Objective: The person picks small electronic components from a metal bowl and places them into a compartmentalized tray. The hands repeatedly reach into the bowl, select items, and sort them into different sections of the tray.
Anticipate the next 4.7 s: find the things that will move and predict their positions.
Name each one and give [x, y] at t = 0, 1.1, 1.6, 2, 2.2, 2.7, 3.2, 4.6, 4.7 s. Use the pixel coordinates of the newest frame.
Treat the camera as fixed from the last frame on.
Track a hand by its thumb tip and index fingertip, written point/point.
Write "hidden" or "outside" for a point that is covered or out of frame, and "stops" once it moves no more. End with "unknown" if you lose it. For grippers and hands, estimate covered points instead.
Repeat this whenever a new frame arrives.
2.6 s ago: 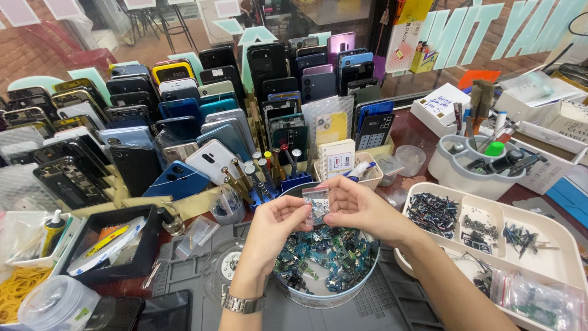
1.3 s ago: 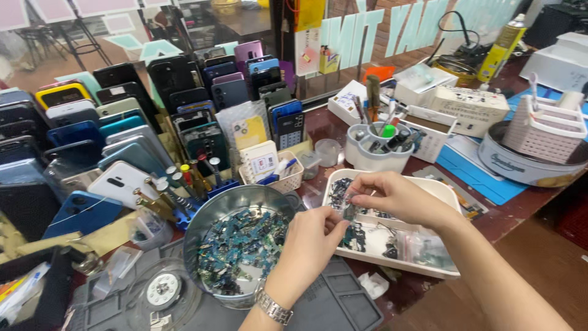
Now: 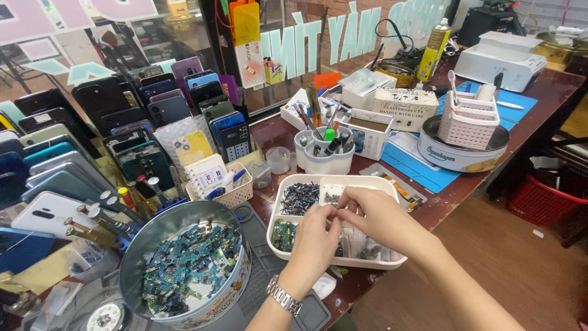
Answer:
small teal circuit board: hidden hidden hidden [178, 239] [172, 232] [174, 210] [166, 227] [254, 203] [267, 206]
left hand: [338, 219]/[336, 218] [182, 252]/[184, 242] [180, 265]/[181, 250] [170, 246]/[171, 239] [165, 242]/[163, 227] [163, 242]/[161, 222] [157, 239]/[153, 219] [254, 212]/[245, 190] [266, 212]/[254, 185]
right hand: [341, 216]/[345, 211] [206, 257]/[198, 245] [206, 260]/[194, 239] [193, 249]/[193, 239] [180, 239]/[186, 234] [177, 213]/[181, 218] [174, 229]/[180, 226] [258, 203]/[252, 191] [267, 200]/[263, 191]

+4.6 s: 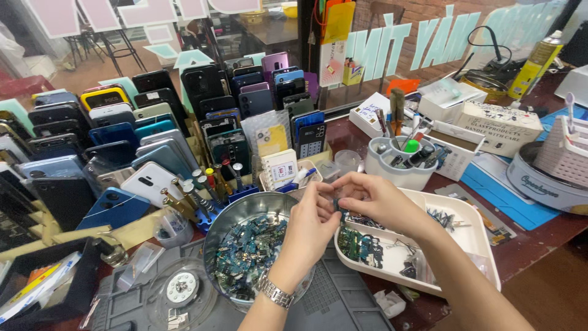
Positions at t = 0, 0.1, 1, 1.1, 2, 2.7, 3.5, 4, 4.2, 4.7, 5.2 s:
small teal circuit board: [337, 204] [351, 209] hidden hidden hidden hidden hidden hidden hidden hidden hidden
narrow blue circuit board: hidden hidden hidden hidden hidden [247, 224] [251, 215] [299, 213] [341, 204] [363, 220] hidden
left hand: [338, 214]/[330, 189] [351, 215]/[340, 186] [341, 230]/[350, 200] [327, 219]/[332, 191] [241, 234]/[244, 225] [242, 232]/[241, 221] [244, 220]/[243, 208] [299, 213]/[297, 206] [342, 211]/[335, 191] [347, 234]/[356, 223] [350, 239]/[359, 229]
right hand: [342, 205]/[334, 192] [351, 203]/[345, 192] [347, 219]/[344, 215] [335, 212]/[333, 209] [269, 242]/[259, 226] [256, 227]/[254, 220] [266, 208]/[265, 206] [304, 214]/[298, 209] [348, 209]/[343, 201] [370, 222]/[369, 213] [370, 226]/[366, 222]

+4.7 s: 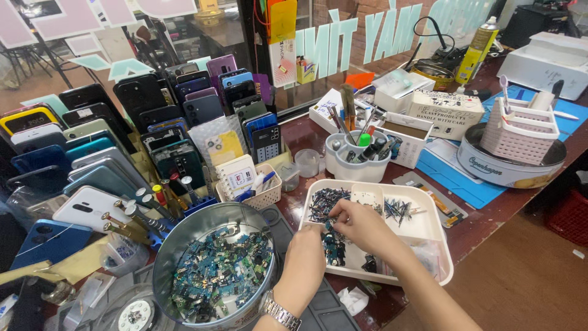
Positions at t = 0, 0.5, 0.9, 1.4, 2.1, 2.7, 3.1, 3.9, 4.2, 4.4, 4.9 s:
small green circuit board: hidden hidden hidden hidden hidden hidden hidden [204, 240] [202, 226] [208, 224] [208, 223]
left hand: [313, 242]/[322, 229] [317, 247]/[325, 235] [298, 230]/[299, 220] [208, 245]/[209, 238] [202, 249]/[204, 241] [194, 241]/[193, 236] [193, 240]/[195, 227] [189, 233]/[194, 222] [197, 231]/[201, 217] [195, 228]/[195, 217] [208, 233]/[204, 215]
right hand: [336, 226]/[335, 217] [337, 231]/[333, 226] [306, 214]/[304, 210] [233, 245]/[236, 234] [217, 249]/[210, 243] [222, 277]/[223, 254] [222, 282]/[220, 249] [228, 249]/[224, 241] [208, 231]/[209, 221] [215, 224]/[211, 211] [212, 227]/[210, 213]

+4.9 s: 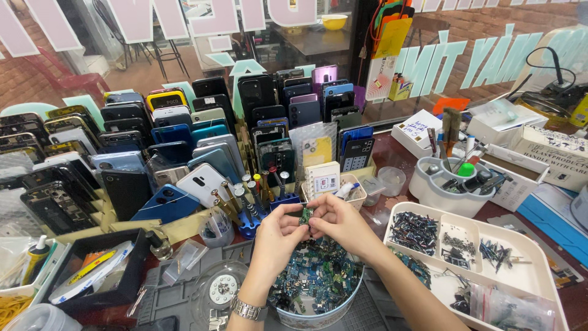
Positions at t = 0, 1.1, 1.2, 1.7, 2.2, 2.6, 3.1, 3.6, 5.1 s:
small green circuit board: [306, 216] [391, 227] [408, 226] [409, 244] [398, 250] hidden hidden hidden hidden
left hand: [306, 225]/[302, 208] [392, 234]/[382, 221] [401, 233]/[392, 219] [406, 239]/[406, 235] [400, 231]/[400, 222] [335, 219]/[335, 209] [291, 223]/[295, 215] [292, 229]/[295, 222] [282, 215]/[287, 207]
right hand: [311, 220]/[308, 206] [396, 221]/[390, 213] [415, 219]/[407, 212] [416, 240]/[413, 237] [401, 254]/[401, 243] [366, 227]/[368, 224] [311, 250]/[308, 242] [309, 260]/[309, 243] [299, 276]/[293, 256]

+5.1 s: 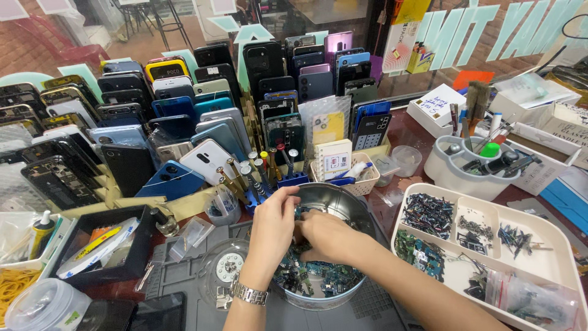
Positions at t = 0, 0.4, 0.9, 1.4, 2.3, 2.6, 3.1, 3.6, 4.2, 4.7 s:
narrow green circuit board: hidden hidden hidden hidden [320, 203] [365, 215] [405, 237] hidden hidden hidden
left hand: [291, 197]/[295, 188] [302, 202]/[302, 193] [313, 212]/[314, 204] [309, 216]/[309, 211] [320, 211]/[323, 203] [365, 223]/[360, 215] [405, 239]/[418, 233] [403, 246]/[402, 246] [305, 212]/[309, 208] [302, 223]/[304, 218]
right hand: [307, 259]/[301, 240] [312, 222]/[317, 214] [316, 210]/[314, 202] [356, 271]/[347, 254] [327, 199]/[325, 193] [366, 207]/[360, 203] [406, 229]/[407, 225] [419, 223]/[412, 219] [330, 228]/[327, 219] [325, 240]/[319, 222]

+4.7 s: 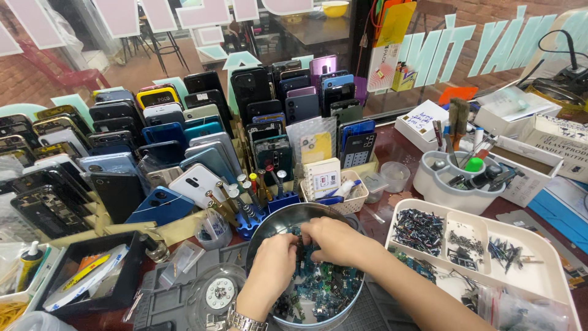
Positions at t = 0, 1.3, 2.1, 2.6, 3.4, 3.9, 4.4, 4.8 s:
wide teal circuit board: hidden hidden [304, 217] [405, 233] [424, 267] [420, 270] [431, 275] [431, 275]
left hand: [294, 245]/[296, 240] [275, 215]/[281, 206] [294, 222]/[296, 210] [402, 246]/[394, 229] [403, 274]/[415, 270] [402, 270]/[413, 259] [407, 270]/[423, 264] [410, 277]/[417, 278]
right hand: [318, 261]/[311, 243] [311, 249]/[311, 241] [314, 212]/[309, 207] [410, 222]/[400, 220] [425, 260]/[420, 256] [423, 275]/[420, 258] [440, 270]/[446, 268] [443, 275]/[442, 267]

